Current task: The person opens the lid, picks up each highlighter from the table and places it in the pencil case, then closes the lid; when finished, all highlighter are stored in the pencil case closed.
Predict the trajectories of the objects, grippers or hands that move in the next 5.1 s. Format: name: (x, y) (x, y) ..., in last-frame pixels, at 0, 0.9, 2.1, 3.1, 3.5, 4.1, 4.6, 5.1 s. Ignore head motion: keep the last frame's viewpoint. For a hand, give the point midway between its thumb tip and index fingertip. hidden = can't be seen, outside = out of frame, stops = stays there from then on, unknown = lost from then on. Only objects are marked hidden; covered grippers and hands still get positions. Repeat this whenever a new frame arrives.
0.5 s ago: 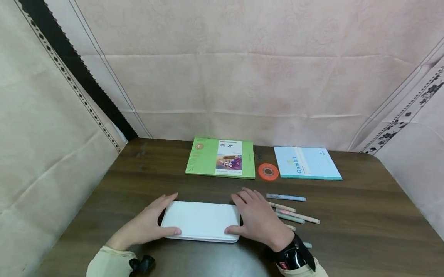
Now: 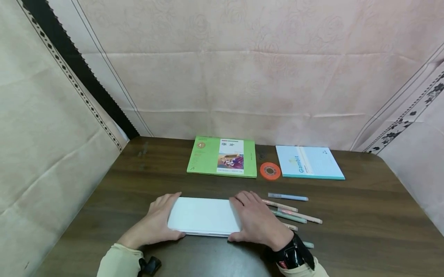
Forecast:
white pencil case: (205, 216) (204, 216) (206, 204) stops
blue highlighter: (288, 197) (288, 197) (288, 197) (287, 196) (286, 190) (239, 199) (215, 203) (208, 205)
right hand: (227, 218) (228, 214) (263, 173) (302, 199) (300, 194) (253, 201) (229, 206) (224, 203)

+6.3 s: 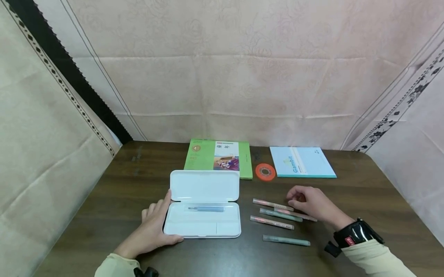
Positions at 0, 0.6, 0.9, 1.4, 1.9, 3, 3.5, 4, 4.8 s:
peach highlighter: (273, 205) (272, 205) (273, 202) (272, 199) (254, 194) (207, 216) stops
right hand: (286, 201) (285, 207) (286, 205) (285, 201) (264, 197) (217, 213) (223, 207) (264, 194) (313, 215)

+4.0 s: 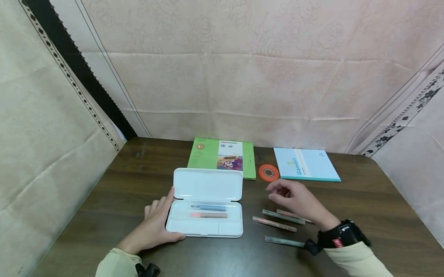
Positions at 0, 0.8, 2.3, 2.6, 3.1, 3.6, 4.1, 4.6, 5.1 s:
peach highlighter: (297, 216) (298, 216) (273, 199) (247, 202) (219, 211) (215, 210) stops
right hand: (267, 195) (316, 218) (290, 204) (261, 205) (236, 212) (230, 209) (235, 207) (266, 203) (297, 215)

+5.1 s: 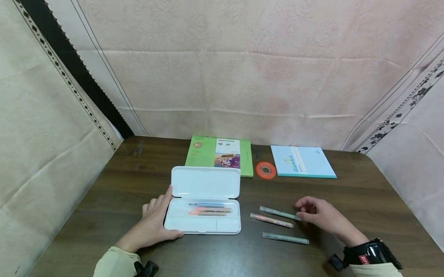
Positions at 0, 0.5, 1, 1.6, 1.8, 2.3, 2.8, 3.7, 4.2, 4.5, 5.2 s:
green highlighter: (280, 213) (281, 214) (281, 213) (265, 200) (253, 200) (218, 209) (202, 217) (195, 220) stops
right hand: (294, 212) (298, 219) (299, 218) (282, 206) (269, 205) (236, 213) (219, 218) (217, 213) (242, 206) (265, 205) (285, 224)

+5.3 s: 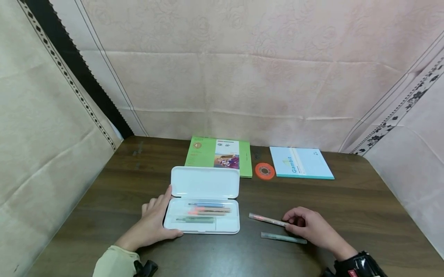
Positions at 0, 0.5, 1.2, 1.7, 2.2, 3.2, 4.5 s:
peach highlighter: (270, 220) (269, 221) (267, 216) (246, 212) (215, 216) (195, 223) (195, 226)
right hand: (283, 224) (283, 225) (281, 220) (263, 215) (233, 217) (210, 222) (219, 213)

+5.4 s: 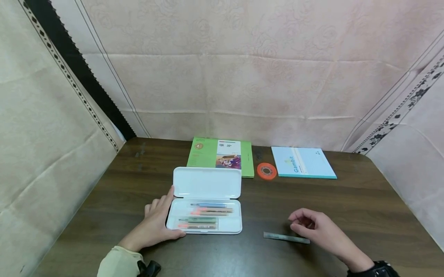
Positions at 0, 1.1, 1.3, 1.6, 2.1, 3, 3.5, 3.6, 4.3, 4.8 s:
green highlighter: (287, 238) (287, 239) (287, 239) (285, 234) (259, 218) (212, 209) stops
right hand: (288, 223) (300, 243) (300, 242) (299, 237) (275, 220) (228, 208) (224, 207) (225, 205) (236, 189) (243, 178)

